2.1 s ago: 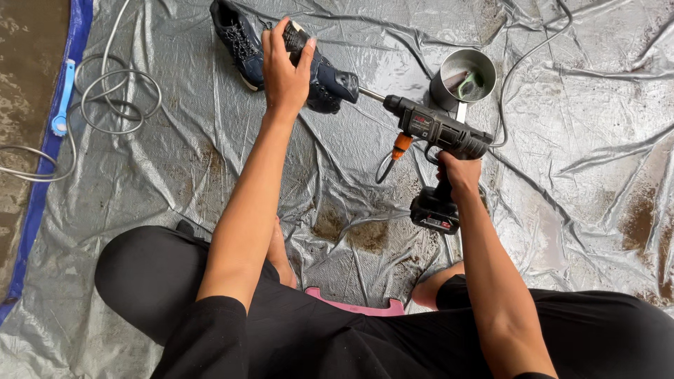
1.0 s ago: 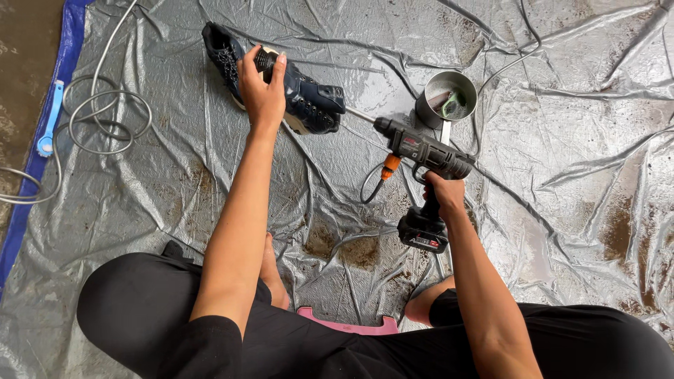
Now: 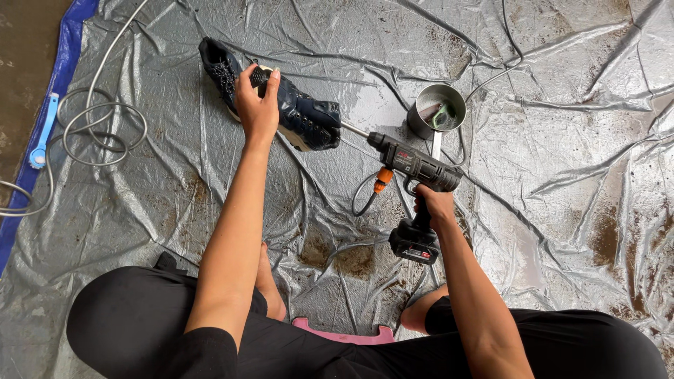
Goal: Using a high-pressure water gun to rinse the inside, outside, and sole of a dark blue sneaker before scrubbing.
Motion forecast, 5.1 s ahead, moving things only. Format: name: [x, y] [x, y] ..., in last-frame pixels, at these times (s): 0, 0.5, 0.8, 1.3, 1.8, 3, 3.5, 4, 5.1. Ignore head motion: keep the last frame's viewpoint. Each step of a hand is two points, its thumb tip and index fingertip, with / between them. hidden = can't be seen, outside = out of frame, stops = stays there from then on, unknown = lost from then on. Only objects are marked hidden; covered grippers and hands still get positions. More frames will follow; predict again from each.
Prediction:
dark blue sneaker without laces: [299, 114] [301, 114] [302, 117] [304, 117] [326, 115] [286, 115] [294, 112] [304, 129] [299, 138]
black cordless pressure water gun: [417, 169] [415, 170] [416, 170] [414, 171] [427, 164] [434, 168] [451, 158] [457, 166] [448, 167]
left hand: [275, 70]/[257, 64] [275, 71]/[259, 66] [276, 73]/[262, 67] [280, 73]/[268, 67] [340, 105]/[329, 71] [248, 71]/[233, 67] [289, 80]/[269, 62] [298, 101]/[277, 87] [291, 116]/[269, 102]
right hand: [413, 189]/[419, 196] [412, 191]/[418, 197] [412, 190]/[418, 197] [410, 192]/[417, 196] [421, 179]/[428, 185] [432, 187]/[436, 192] [459, 171]/[470, 176] [465, 181]/[482, 185] [457, 179]/[481, 183]

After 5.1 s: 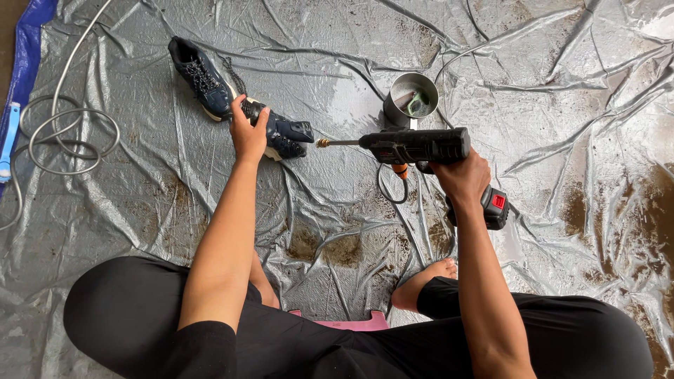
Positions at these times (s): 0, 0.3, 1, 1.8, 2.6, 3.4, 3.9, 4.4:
dark blue sneaker without laces: [276, 132] [276, 132] [270, 130] [271, 122] [308, 125] [299, 95] [310, 91] [319, 101]
black cordless pressure water gun: [422, 148] [441, 142] [518, 188] [509, 184] stops
left hand: [266, 110]/[243, 97] [266, 112]/[242, 100] [245, 109]/[227, 100] [247, 103]/[231, 92] [285, 130]/[280, 84] [297, 119]/[285, 83] [312, 118]/[305, 89] [332, 124]/[298, 100]
right hand: [432, 160]/[454, 162] [442, 158]/[467, 161] [511, 194]/[510, 203] [495, 192]/[498, 202] [357, 101]/[327, 122] [333, 134]/[358, 73] [344, 117]/[380, 76] [348, 137]/[366, 109]

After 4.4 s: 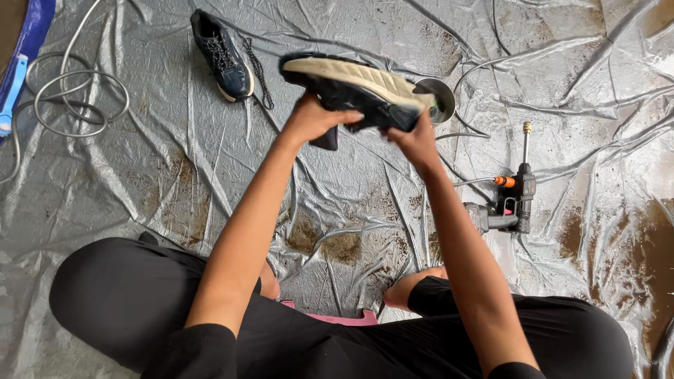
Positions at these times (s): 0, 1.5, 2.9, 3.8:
dark blue sneaker without laces: [356, 92] [344, 169] [343, 166] [328, 156]
green scrub brush: hidden [431, 92] [424, 116] [358, 151]
left hand: [370, 116]/[333, 87] [353, 187]/[329, 176] [355, 205]/[325, 183] [324, 160]/[312, 163]
right hand: [380, 132]/[401, 106] [441, 107]/[443, 98] [429, 116]/[430, 117] [361, 163]/[361, 153]

